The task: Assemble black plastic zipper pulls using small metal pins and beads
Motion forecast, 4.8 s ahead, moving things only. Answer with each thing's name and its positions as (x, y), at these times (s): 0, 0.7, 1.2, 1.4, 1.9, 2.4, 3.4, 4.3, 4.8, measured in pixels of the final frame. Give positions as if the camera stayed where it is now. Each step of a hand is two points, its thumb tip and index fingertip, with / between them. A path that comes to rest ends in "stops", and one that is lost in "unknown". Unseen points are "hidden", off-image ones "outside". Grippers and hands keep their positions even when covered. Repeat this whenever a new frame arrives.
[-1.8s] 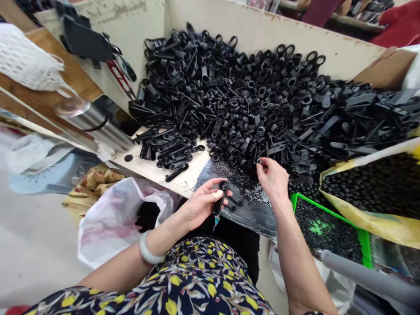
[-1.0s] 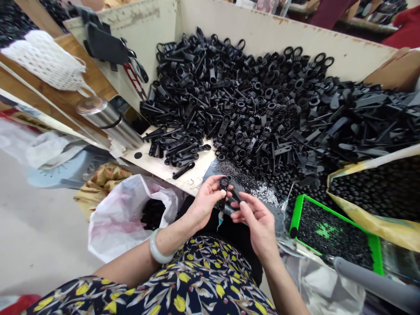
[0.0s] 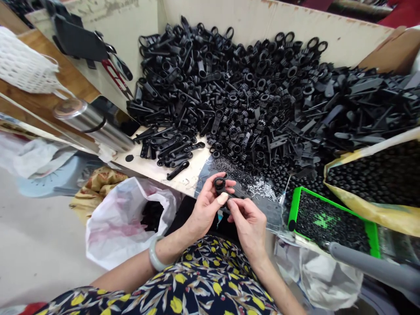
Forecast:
black plastic pull with ring: (220, 191) (221, 192) (216, 190) (208, 204) (216, 195) (216, 181) (235, 189) (237, 186) (239, 190)
flat black plastic strip: (225, 198) (224, 201) (219, 200) (213, 209) (220, 196) (218, 182) (238, 190) (240, 187) (241, 191)
left hand: (228, 193)/(224, 175) (226, 190)/(226, 185) (221, 187)/(221, 181) (210, 209)/(210, 198) (213, 202)/(216, 199) (211, 183)/(219, 180) (230, 191)/(239, 186) (229, 188)/(240, 188) (236, 189)/(241, 187)
right hand: (229, 201)/(227, 204) (228, 203)/(230, 206) (219, 206)/(220, 199) (214, 218)/(210, 215) (223, 202)/(219, 189) (219, 185)/(219, 179) (236, 201)/(232, 196) (246, 184)/(243, 183) (250, 203)/(247, 198)

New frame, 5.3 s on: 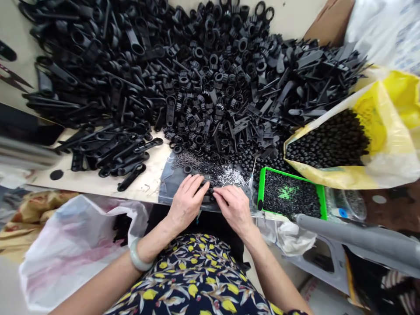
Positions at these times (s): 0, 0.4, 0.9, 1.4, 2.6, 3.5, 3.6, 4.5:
left hand: (199, 193)/(211, 184) (202, 190)/(212, 183) (236, 161)/(234, 163) (241, 163)/(237, 165) (197, 202)/(199, 190) (198, 198)/(202, 190) (201, 197)/(205, 192) (209, 190)/(213, 183)
right hand: (218, 194)/(214, 191) (238, 165)/(238, 167) (251, 176)/(247, 173) (221, 205)/(219, 197) (208, 199)/(210, 199) (230, 196)/(227, 194) stops

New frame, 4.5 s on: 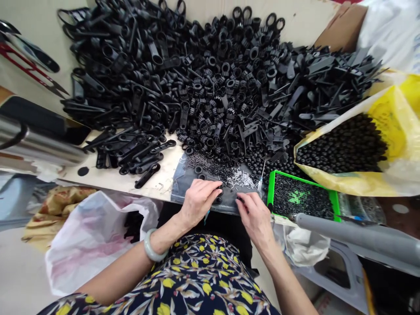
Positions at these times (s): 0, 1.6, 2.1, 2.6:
grey electric screwdriver: (360, 237) (356, 222) (323, 184) (304, 189)
left hand: (220, 190)/(223, 184) (219, 177)/(219, 178) (221, 175)/(219, 182) (218, 174)/(219, 179)
right hand: (240, 201)/(236, 196) (307, 218)/(323, 196) (288, 184)/(295, 167) (262, 183)/(265, 182)

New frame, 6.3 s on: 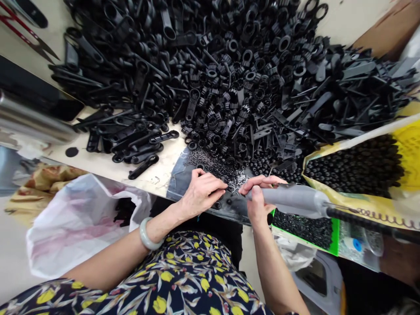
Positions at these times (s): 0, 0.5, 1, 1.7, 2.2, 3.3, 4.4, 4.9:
grey electric screwdriver: hidden hidden (300, 203) (293, 203) (294, 204) (266, 184) hidden (293, 203)
left hand: (224, 189)/(226, 189) (225, 191)/(226, 191) (226, 189)/(227, 184) (226, 190)/(227, 188) (226, 189)/(225, 192) (225, 187)/(221, 191) (232, 203)/(231, 200) (228, 205)/(226, 199)

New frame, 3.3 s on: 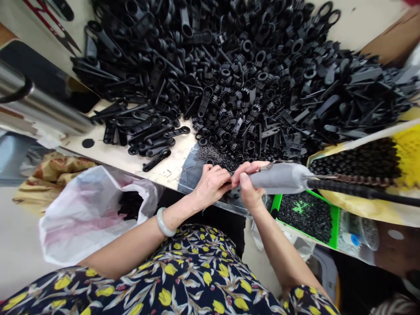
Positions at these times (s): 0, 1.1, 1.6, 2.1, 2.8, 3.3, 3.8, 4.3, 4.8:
grey electric screwdriver: (279, 179) hidden (301, 198) (301, 195) (299, 195) (306, 201) (314, 206) (314, 210) (311, 219)
left hand: (235, 182)/(230, 186) (240, 197)/(239, 194) (239, 198)/(236, 192) (235, 195)/(237, 193) (229, 195)/(233, 189) (231, 194)/(233, 191) stops

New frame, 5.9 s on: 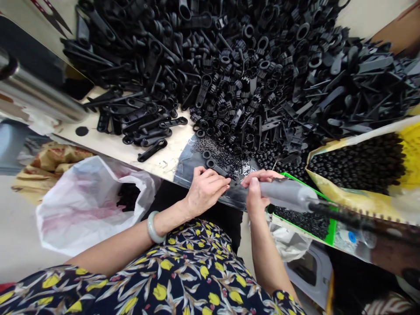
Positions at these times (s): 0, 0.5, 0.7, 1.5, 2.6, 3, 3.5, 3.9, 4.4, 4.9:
grey electric screwdriver: (287, 193) (330, 187) (330, 185) (326, 205) (323, 213) (324, 211) (317, 209) (304, 206) (307, 206) (300, 200)
right hand: (254, 176)/(263, 178) (286, 171)/(293, 170) (285, 170)/(294, 169) (277, 183)/(283, 180) (272, 190)/(277, 185) (272, 190)/(278, 184) (270, 190)/(273, 184) (260, 188)/(266, 183) (264, 189)/(269, 183) (258, 185)/(264, 180)

